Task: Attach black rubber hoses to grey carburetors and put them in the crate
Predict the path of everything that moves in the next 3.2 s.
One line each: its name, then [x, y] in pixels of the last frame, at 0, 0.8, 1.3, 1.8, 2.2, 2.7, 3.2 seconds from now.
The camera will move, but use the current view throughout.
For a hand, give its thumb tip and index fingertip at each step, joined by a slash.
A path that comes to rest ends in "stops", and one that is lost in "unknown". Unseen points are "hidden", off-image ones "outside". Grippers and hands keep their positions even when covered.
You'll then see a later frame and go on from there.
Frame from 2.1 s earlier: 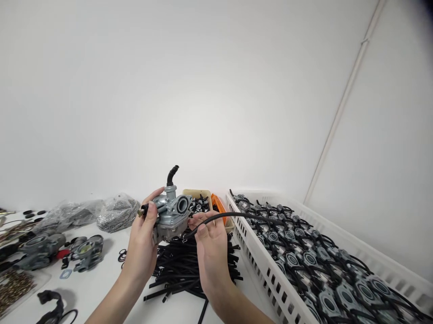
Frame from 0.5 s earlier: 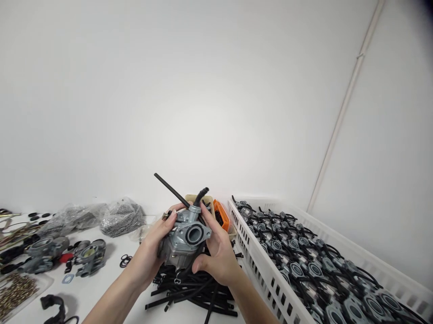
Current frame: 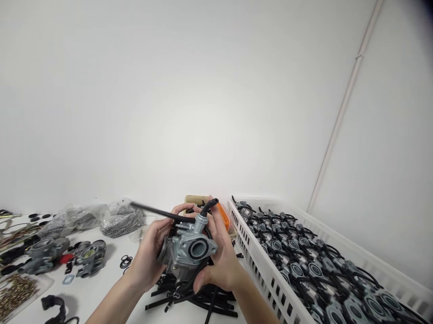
grey carburetor: [189, 248] [170, 214] [172, 216] [176, 217] [174, 218] [186, 224] [173, 223]
long black rubber hose: [173, 216] [177, 229] [184, 228] [184, 229] [184, 227] [188, 234] [181, 237]
left hand: [173, 214]/[189, 206] [173, 206]/[163, 194] [177, 208]/[165, 198] [179, 211]/[170, 198] [177, 209]/[168, 197] [186, 214]/[182, 201] [167, 202]/[175, 199]
right hand: [198, 296]/[207, 198] [199, 229]/[198, 219] [208, 240]/[191, 237] [202, 235]/[192, 240] [195, 237]/[195, 222] [192, 233]/[198, 205] [193, 246]/[202, 236]

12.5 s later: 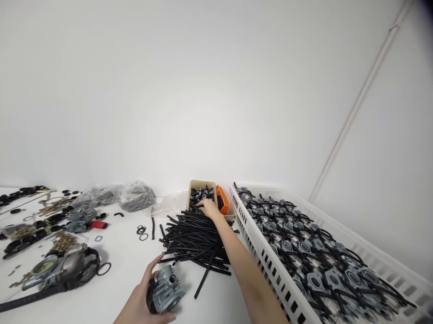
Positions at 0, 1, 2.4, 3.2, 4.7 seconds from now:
grey carburetor: [166, 290] [178, 189] [187, 208] [189, 214] [192, 212]
carburetor cap with curved black sleeve: hidden [225, 178] [214, 195] [213, 204] [217, 193]
left hand: [169, 314]/[161, 257] [192, 194]/[167, 172] [182, 215]/[187, 190] [187, 218]/[193, 195] [194, 218]/[194, 193]
right hand: [197, 203]/[197, 200] [224, 177]/[225, 174] [207, 198]/[208, 192] [205, 210]/[201, 202] [214, 196]/[202, 197]

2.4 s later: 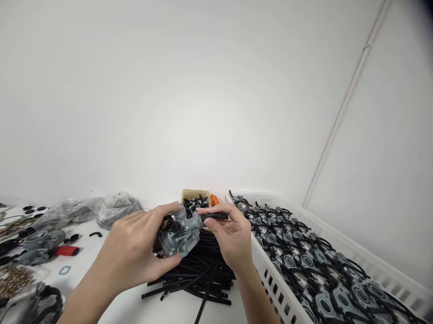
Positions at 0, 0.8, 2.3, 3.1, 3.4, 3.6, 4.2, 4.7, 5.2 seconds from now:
grey carburetor: [179, 233] [181, 240] [185, 239] [185, 240] [185, 239] [186, 239] [187, 236] stops
carburetor cap with curved black sleeve: [212, 216] [212, 226] [216, 213] [218, 217] [220, 217] [221, 216] [214, 210] [215, 211] [215, 213]
left hand: [173, 242]/[179, 209] [179, 245]/[186, 215] [188, 245]/[188, 214] [188, 245]/[188, 217] [194, 247]/[188, 214] [197, 251]/[187, 214] [194, 241]/[191, 213] [196, 244]/[185, 211] [194, 243]/[192, 208]
right hand: [204, 219]/[206, 212] [202, 233]/[197, 225] [213, 218]/[198, 217] [199, 225]/[198, 208] [208, 227]/[200, 218] [213, 226]/[200, 214] [201, 221]/[201, 213] [207, 222]/[205, 214] [203, 224]/[201, 213]

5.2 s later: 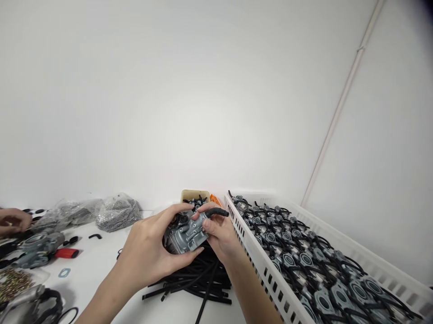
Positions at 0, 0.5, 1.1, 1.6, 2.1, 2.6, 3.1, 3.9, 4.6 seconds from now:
grey carburetor: [185, 232] [184, 230] [185, 230] [185, 231] [184, 233] [186, 235] [187, 237] [189, 252] [148, 200]
carburetor cap with curved black sleeve: [214, 212] [211, 208] [213, 208] [212, 211] [212, 206] [216, 212] [217, 212] [217, 217] [124, 173]
left hand: [194, 241]/[191, 207] [195, 240]/[184, 195] [194, 240]/[185, 197] [197, 241]/[186, 198] [197, 243]/[182, 198] [198, 246]/[186, 201] [199, 248]/[185, 203] [193, 251]/[189, 208] [134, 186]/[148, 186]
right hand: [202, 222]/[201, 212] [208, 218]/[198, 202] [203, 219]/[198, 207] [200, 224]/[200, 206] [206, 220]/[202, 212] [206, 228]/[201, 214] [209, 221]/[199, 215] [209, 219]/[208, 215] [195, 214]/[191, 212]

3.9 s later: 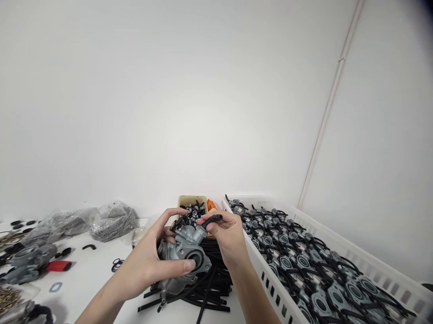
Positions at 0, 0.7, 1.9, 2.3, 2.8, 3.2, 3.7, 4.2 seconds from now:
grey carburetor: [184, 257] [143, 207] [115, 200] [127, 204] [147, 207] [150, 209] [159, 212] [160, 214]
carburetor cap with curved black sleeve: [210, 221] [120, 181] [84, 174] [102, 170] [136, 173] [144, 173] [160, 178] [164, 180]
long black rubber hose: hidden hidden [193, 205] [228, 230] [228, 218] [233, 226] [227, 225] [217, 251]
left hand: [187, 255]/[184, 213] [130, 193]/[143, 193] [90, 196]/[104, 190] [122, 196]/[101, 184] [143, 197]/[131, 186] [148, 198]/[136, 184] [158, 204]/[147, 188] [163, 204]/[150, 189]
right hand: [203, 223]/[202, 220] [191, 219]/[187, 218] [196, 212]/[197, 209] [224, 195]/[224, 186] [207, 205]/[199, 210] [199, 212]/[193, 214] [185, 222]/[184, 226] [180, 227]/[182, 230]

